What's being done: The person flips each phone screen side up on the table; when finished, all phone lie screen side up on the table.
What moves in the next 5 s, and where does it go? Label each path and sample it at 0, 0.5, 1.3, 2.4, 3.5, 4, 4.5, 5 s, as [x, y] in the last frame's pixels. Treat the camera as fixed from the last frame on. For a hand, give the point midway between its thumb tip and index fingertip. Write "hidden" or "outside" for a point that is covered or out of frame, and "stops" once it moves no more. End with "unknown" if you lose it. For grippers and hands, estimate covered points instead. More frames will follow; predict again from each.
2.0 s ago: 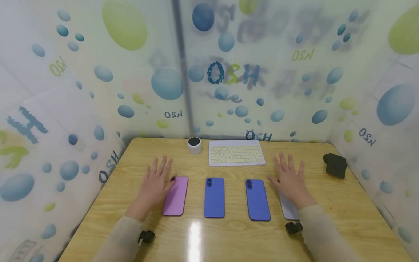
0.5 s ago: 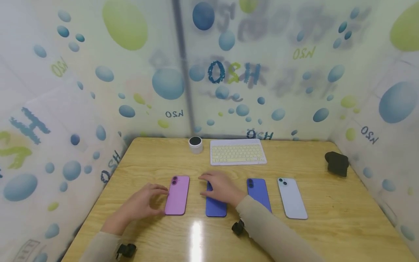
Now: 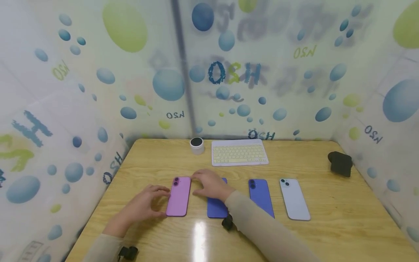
pink phone: [179, 196] [178, 196] [178, 196] [176, 193] [170, 192] [168, 193] [165, 193] [164, 194]
left hand: [165, 205] [166, 205] [166, 205] [168, 202] [163, 194] [159, 195] [156, 196] [153, 198]
right hand: [188, 185] [184, 186] [183, 185] [176, 179] [167, 179] [170, 183] [170, 187] [169, 188]

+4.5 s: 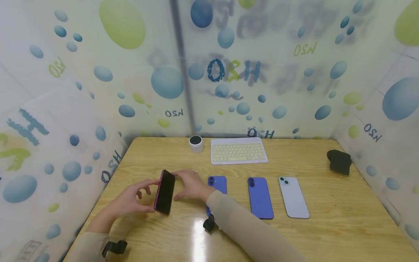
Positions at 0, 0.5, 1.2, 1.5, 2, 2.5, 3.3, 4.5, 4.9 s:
left hand: [155, 195] [152, 197] [150, 200] [150, 201] [154, 196] [174, 191] [198, 200] [205, 203] [205, 203]
right hand: [169, 185] [168, 187] [169, 188] [169, 188] [177, 185] [204, 182] [223, 189] stops

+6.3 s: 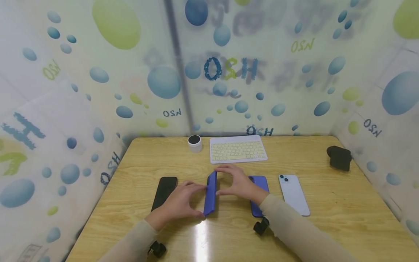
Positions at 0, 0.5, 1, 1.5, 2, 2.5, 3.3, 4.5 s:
blue phone: [210, 193] [207, 193] [204, 194] [202, 193] stops
left hand: [203, 201] [202, 196] [198, 196] [194, 195] [189, 197] [187, 199] [187, 201] [213, 196]
right hand: [212, 182] [206, 180] [200, 181] [203, 182] [203, 186] [204, 187] [203, 187] [246, 182]

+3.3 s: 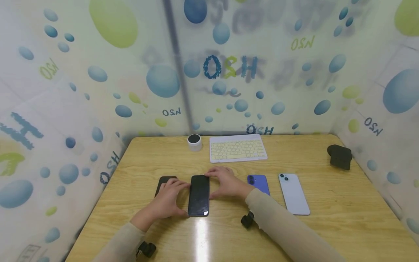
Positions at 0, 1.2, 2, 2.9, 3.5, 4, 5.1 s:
left hand: [187, 200] [213, 196] [243, 200] [249, 201] stops
right hand: [203, 186] [246, 181] [264, 183] [263, 186] [262, 186] [263, 185] [259, 181]

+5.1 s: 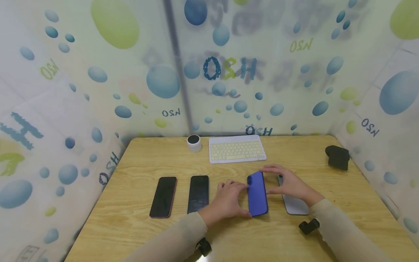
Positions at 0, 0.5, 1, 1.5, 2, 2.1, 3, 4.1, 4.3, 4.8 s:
blue phone: [257, 194] [255, 192] [252, 192] [248, 193] [245, 193] [245, 193] [241, 195] stops
left hand: [247, 201] [251, 197] [250, 195] [246, 194] [241, 194] [241, 194] [229, 199] [234, 196] [243, 196] [266, 196]
right hand: [259, 181] [254, 180] [249, 180] [245, 180] [247, 184] [247, 185] [243, 187] [258, 184] [270, 180] [288, 178]

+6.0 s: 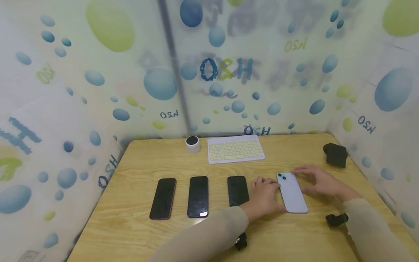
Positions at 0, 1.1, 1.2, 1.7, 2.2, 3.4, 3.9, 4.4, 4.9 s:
pale blue-white phone: [292, 193] [291, 193] [292, 192] [291, 191] [288, 190] [279, 188] [277, 189] [275, 191] [273, 191]
left hand: [282, 198] [283, 200] [283, 200] [282, 200] [281, 199] [279, 192] [276, 192] [269, 192] [264, 195]
right hand: [292, 181] [291, 179] [291, 178] [292, 177] [289, 175] [277, 175] [274, 175] [273, 181] [274, 182]

